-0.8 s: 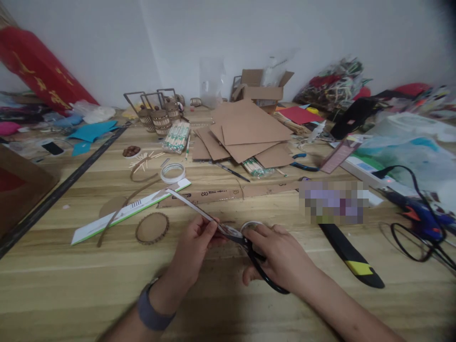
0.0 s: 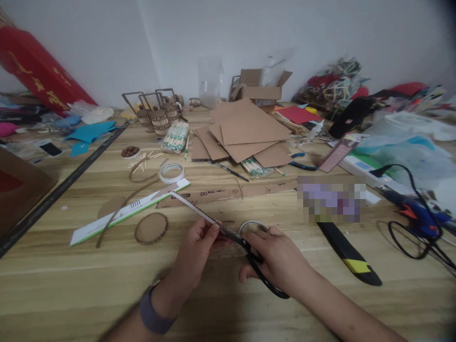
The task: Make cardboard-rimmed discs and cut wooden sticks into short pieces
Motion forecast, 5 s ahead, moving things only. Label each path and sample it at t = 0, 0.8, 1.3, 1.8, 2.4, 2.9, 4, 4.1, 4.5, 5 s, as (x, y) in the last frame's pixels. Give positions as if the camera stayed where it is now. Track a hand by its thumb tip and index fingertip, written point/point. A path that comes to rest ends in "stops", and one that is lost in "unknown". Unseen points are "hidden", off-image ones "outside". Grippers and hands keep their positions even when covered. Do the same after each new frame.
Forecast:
left hand: (226, 223)/(222, 226) (227, 223)/(225, 227) (227, 224)/(225, 229) (226, 223)/(224, 227) (229, 227)/(226, 229) (232, 233)/(232, 233) (222, 221)/(216, 226) stops

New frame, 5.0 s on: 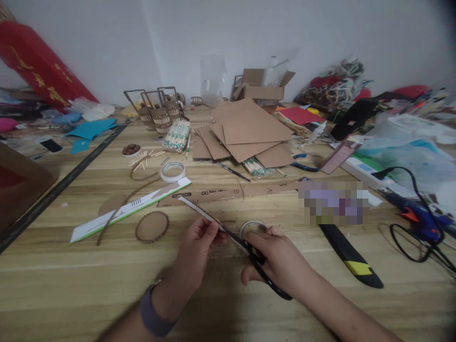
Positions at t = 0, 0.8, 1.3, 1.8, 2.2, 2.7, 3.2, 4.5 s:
black scissors: (250, 251) (252, 256) (253, 259) (253, 260) (254, 261) (252, 258) stops
thin cardboard strip with white tape: (214, 222) (219, 228) (223, 231) (221, 230) (224, 232) (226, 233) (228, 235) (230, 238)
left hand: (224, 221)/(218, 227) (228, 223)/(221, 230) (229, 225)/(224, 234) (228, 226)/(224, 234) (228, 226)/(225, 236) (230, 229)/(228, 239) (232, 231)/(229, 236) (225, 223)/(222, 229)
right hand: (232, 279)/(246, 253) (230, 275)/(248, 258) (230, 289)/(242, 255) (228, 286)/(245, 258) (230, 284)/(242, 256) (229, 282)/(246, 255) (231, 280)/(245, 253) (231, 286)/(247, 256)

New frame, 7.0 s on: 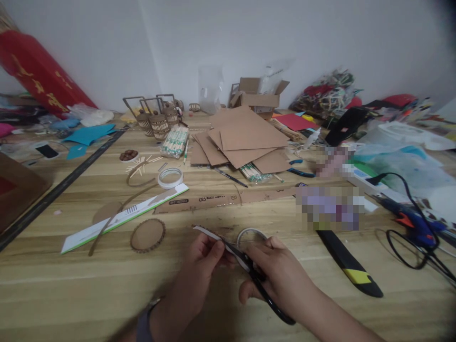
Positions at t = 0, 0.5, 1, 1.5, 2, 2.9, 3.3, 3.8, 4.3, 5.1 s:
black scissors: (252, 269) (250, 267) (251, 269) (251, 268) (252, 269) (251, 273) (250, 272) (251, 271) (251, 271) (259, 261)
thin cardboard strip with white tape: (236, 256) (240, 261) (241, 264) (242, 264) (245, 265) (259, 288) (261, 291) (263, 291) (262, 293) (206, 291)
left hand: (229, 239)/(228, 245) (219, 231)/(216, 242) (223, 233)/(218, 242) (221, 234)/(219, 244) (224, 235)/(223, 244) (223, 235)/(222, 236) (220, 231)/(216, 236) (227, 236)/(222, 246) (230, 238)/(225, 250) (215, 227)/(209, 236)
right hand: (228, 296)/(242, 264) (228, 297)/(247, 266) (227, 295)/(241, 266) (226, 295)/(243, 265) (227, 294)/(242, 264) (226, 292)/(246, 273) (226, 292)/(244, 270) (226, 293)/(244, 267) (226, 292)/(242, 269) (236, 277)/(243, 263)

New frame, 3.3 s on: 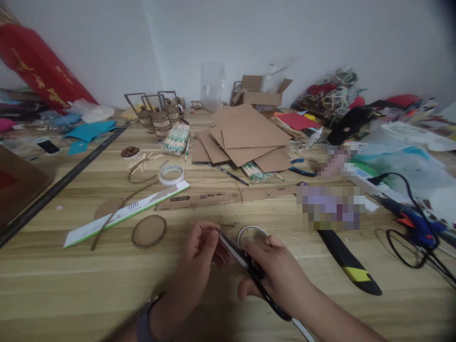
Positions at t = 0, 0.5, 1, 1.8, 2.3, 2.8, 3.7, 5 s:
black scissors: (251, 268) (252, 267) (252, 268) (259, 258) (257, 264) (258, 264) (262, 236) (260, 261)
thin cardboard strip with white tape: (262, 287) (264, 286) (263, 288) (207, 286) (198, 298) (198, 298) (203, 304) (189, 206)
left hand: (222, 228)/(218, 232) (229, 233)/(223, 242) (232, 235)/(226, 246) (217, 224)/(211, 232) (232, 236)/(226, 246) (233, 241)/(228, 250) (242, 264)/(247, 234) (230, 236)/(224, 239)
right hand: (227, 287)/(245, 266) (227, 289)/(245, 264) (227, 287)/(242, 265) (237, 273)/(244, 260) (235, 276)/(244, 266) (236, 277)/(249, 270) (243, 246)/(247, 234) (237, 280)/(239, 238)

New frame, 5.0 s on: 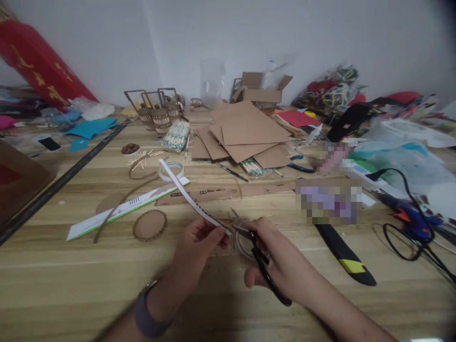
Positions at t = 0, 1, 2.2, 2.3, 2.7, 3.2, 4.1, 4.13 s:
black scissors: (257, 252) (253, 256) (253, 256) (254, 257) stops
thin cardboard strip with white tape: (189, 199) (191, 206) (202, 205) (202, 205) (203, 208) (210, 212) stops
left hand: (229, 227)/(223, 231) (231, 230)/(225, 233) (231, 229)/(226, 233) (231, 230)/(226, 234) (231, 230)/(224, 236) (237, 234)/(229, 241) (230, 227)/(226, 234) (230, 227)/(226, 234)
right hand: (235, 270)/(237, 231) (232, 281)/(233, 251) (232, 281)/(241, 254) (232, 280)/(244, 257) (231, 272)/(251, 261) stops

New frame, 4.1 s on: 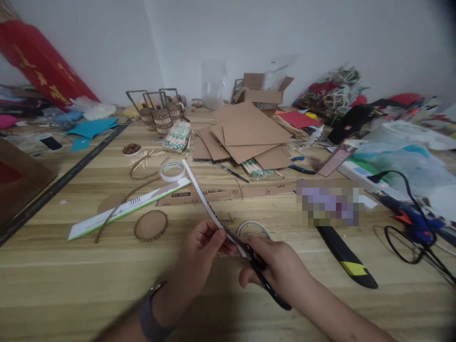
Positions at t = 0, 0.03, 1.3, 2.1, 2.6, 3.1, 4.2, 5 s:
black scissors: (255, 262) (255, 262) (254, 260) (286, 213) stops
thin cardboard strip with white tape: (211, 214) (211, 214) (216, 220) (224, 215) (271, 216) (270, 240) (265, 244) (270, 244)
left hand: (232, 228)/(227, 235) (232, 228)/(227, 236) (235, 233)/(232, 238) (226, 231)/(224, 235) (237, 241)/(237, 240) (233, 240)/(238, 239) (223, 243)/(219, 246) (221, 250)/(221, 255)
right hand: (233, 277)/(249, 263) (232, 277)/(249, 264) (233, 273)/(248, 261) (292, 216)/(291, 209) (264, 204)/(265, 219) (230, 241)/(223, 230) (227, 240)/(224, 236) (228, 243)/(226, 248)

